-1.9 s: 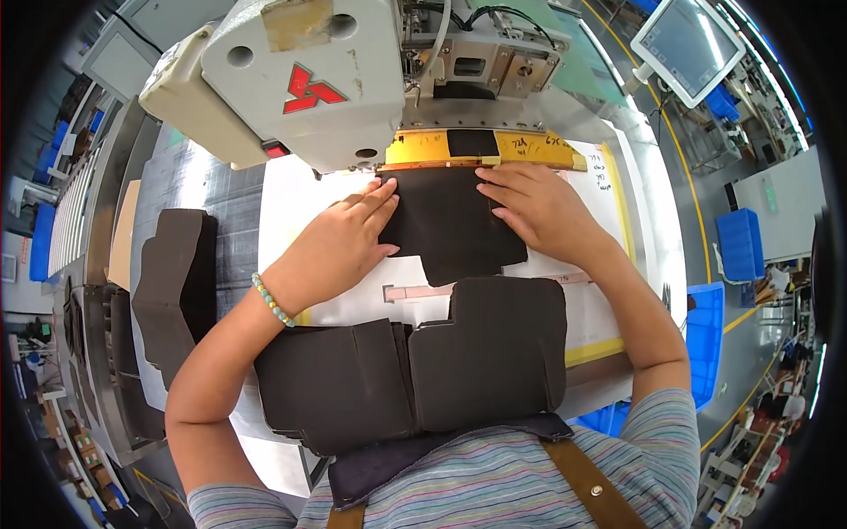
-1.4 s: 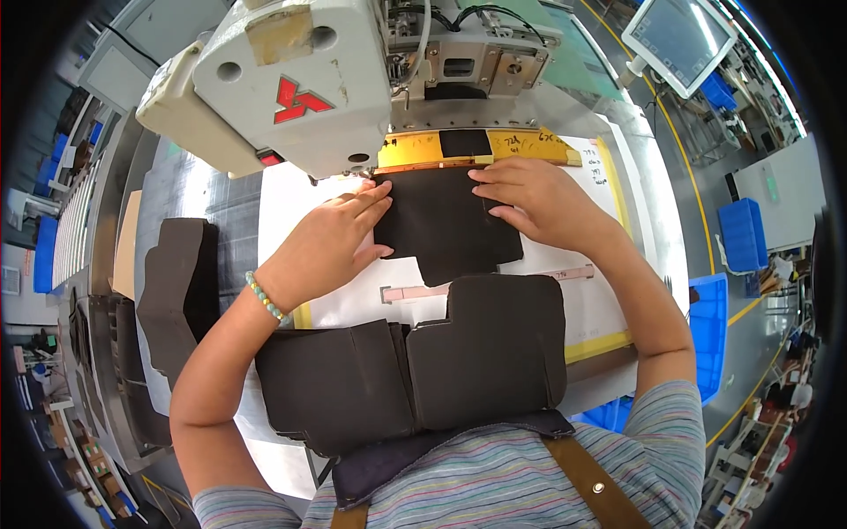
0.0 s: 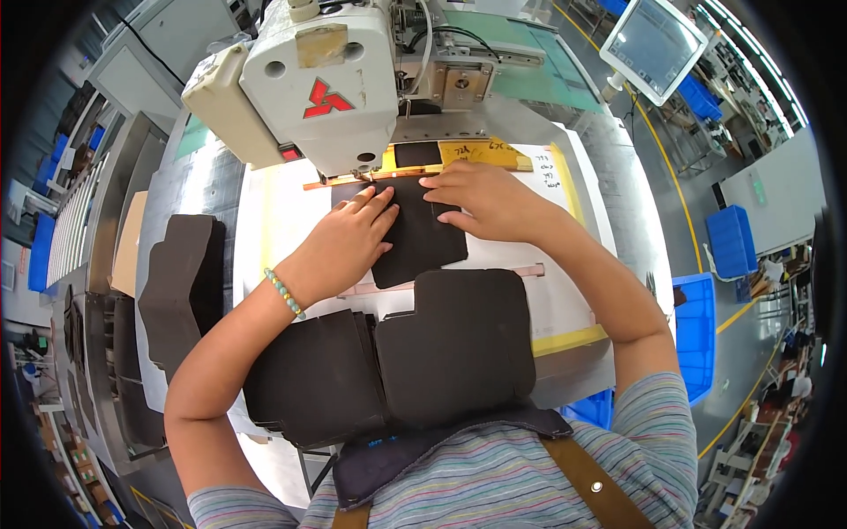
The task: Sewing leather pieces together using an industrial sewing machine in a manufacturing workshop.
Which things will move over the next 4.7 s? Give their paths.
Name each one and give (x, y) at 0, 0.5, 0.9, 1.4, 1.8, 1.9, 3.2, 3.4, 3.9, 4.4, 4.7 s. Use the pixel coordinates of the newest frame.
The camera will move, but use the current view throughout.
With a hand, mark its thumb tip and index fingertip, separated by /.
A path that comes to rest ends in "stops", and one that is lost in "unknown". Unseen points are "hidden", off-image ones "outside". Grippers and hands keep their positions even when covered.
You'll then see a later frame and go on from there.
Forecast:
black leather panel with seam: (410, 231) (420, 234) (414, 241) (402, 233) (400, 230) (402, 230) (392, 239) (390, 239) (393, 240) (400, 235) (400, 235)
left hand: (385, 247)/(392, 208) (402, 243)/(406, 201) (409, 236)/(406, 198) (422, 241)/(423, 203) (421, 241)/(422, 201) (420, 241)/(422, 201) (421, 237)/(420, 200) (420, 236)/(418, 201) (404, 239)/(408, 203) (341, 259)/(342, 214) (275, 244)/(281, 227)
right hand: (446, 221)/(432, 200) (438, 228)/(424, 201) (439, 237)/(423, 202) (457, 242)/(446, 197) (449, 237)/(437, 193) (445, 238)/(433, 194) (470, 240)/(452, 201) (469, 239)/(451, 202) (448, 243)/(435, 205) (494, 249)/(481, 214) (500, 315)/(483, 288)

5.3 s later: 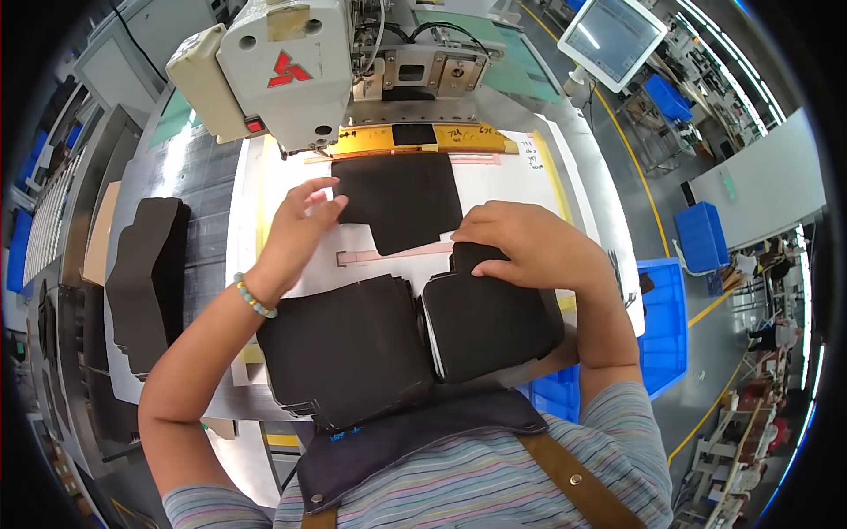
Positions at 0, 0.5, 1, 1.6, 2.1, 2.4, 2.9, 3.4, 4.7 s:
black leather panel with seam: (400, 198) (319, 208) (254, 223) (127, 293) (140, 285) (143, 284) (153, 275) stops
left hand: (343, 200)/(341, 186) (260, 214)/(262, 185) (222, 199)/(214, 205) (90, 287)/(97, 289) (105, 274)/(112, 279) (109, 272)/(112, 281) (122, 268)/(124, 260) (178, 253)/(176, 238) (141, 225)/(136, 224)
right hand: (482, 274)/(462, 244) (474, 259)/(465, 235) (483, 248)/(468, 230) (488, 242)/(477, 229) stops

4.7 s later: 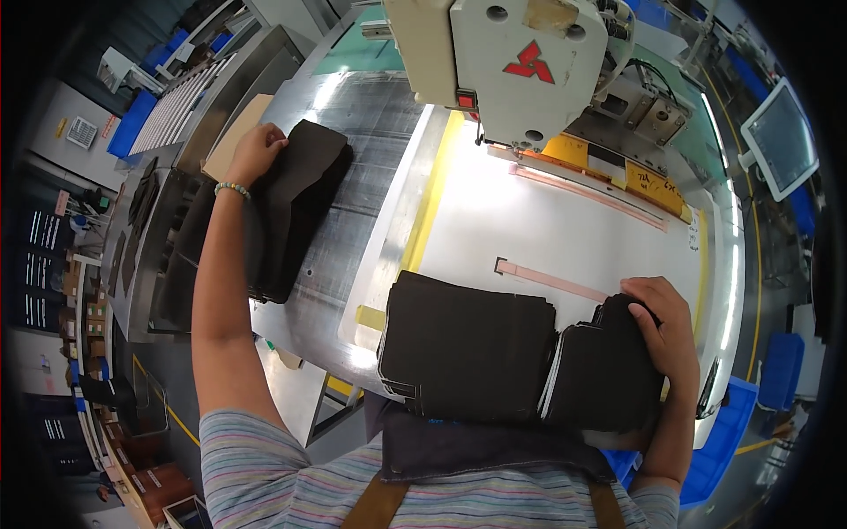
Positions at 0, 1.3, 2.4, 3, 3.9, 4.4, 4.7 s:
black leather panel with seam: (281, 196) (289, 197) (292, 197) (282, 190) (306, 184) stops
black leather panel with slit: (605, 370) (605, 370) (605, 370) (605, 370) (611, 370) (612, 364) (589, 346)
left hand: (284, 143)/(279, 140) (316, 192)/(326, 173) (269, 210)/(243, 208) (246, 212)/(226, 205) (586, 325)/(612, 295) (549, 329)/(572, 317) (529, 301)/(541, 290)
right hand: (634, 307)/(630, 287) (636, 312)/(634, 291) (635, 315)/(633, 291) (623, 308)/(626, 289) (628, 310)/(633, 302) (645, 301)/(650, 300) (626, 282)/(630, 278)

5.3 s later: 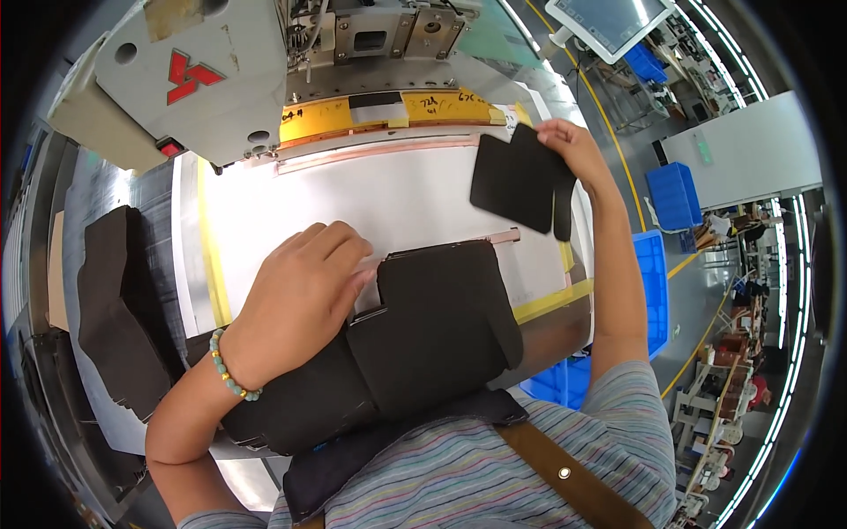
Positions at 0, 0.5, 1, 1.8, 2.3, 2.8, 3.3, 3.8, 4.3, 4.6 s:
black leather panel with slit: (523, 179) (429, 118) (366, 118) (352, 120) (352, 117) (350, 118) (358, 115) (362, 114) stops
left hand: (362, 275)/(362, 256) (416, 217)/(427, 175) (390, 204)/(375, 145) (371, 228)/(365, 169) (329, 241)/(312, 182) (322, 234)/(305, 174) (311, 229)/(296, 173) (310, 232)/(298, 179) stops
right hand: (539, 137)/(533, 131) (444, 56)/(430, 48) (510, 139)/(498, 125) (397, 200)/(381, 153) (392, 206)/(375, 152) (391, 210)/(372, 158) (399, 207)/(384, 175) (410, 185)/(408, 163) stops

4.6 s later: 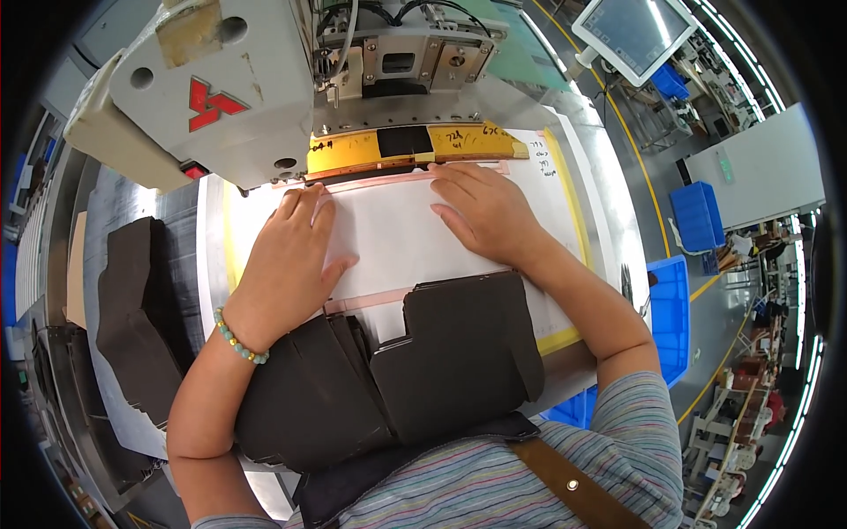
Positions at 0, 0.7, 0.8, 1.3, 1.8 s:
black notched leather panel: (312, 394) (312, 394) (312, 394) (304, 399) (351, 271)
left hand: (340, 258)/(328, 201) (278, 350)/(266, 322) (284, 355)/(272, 328) (286, 341)/(280, 323) (270, 284)/(269, 234)
right hand: (440, 211)/(437, 189) (374, 309)/(359, 285) (343, 334)/(330, 307) (304, 337)/(304, 325) (378, 201)/(387, 198)

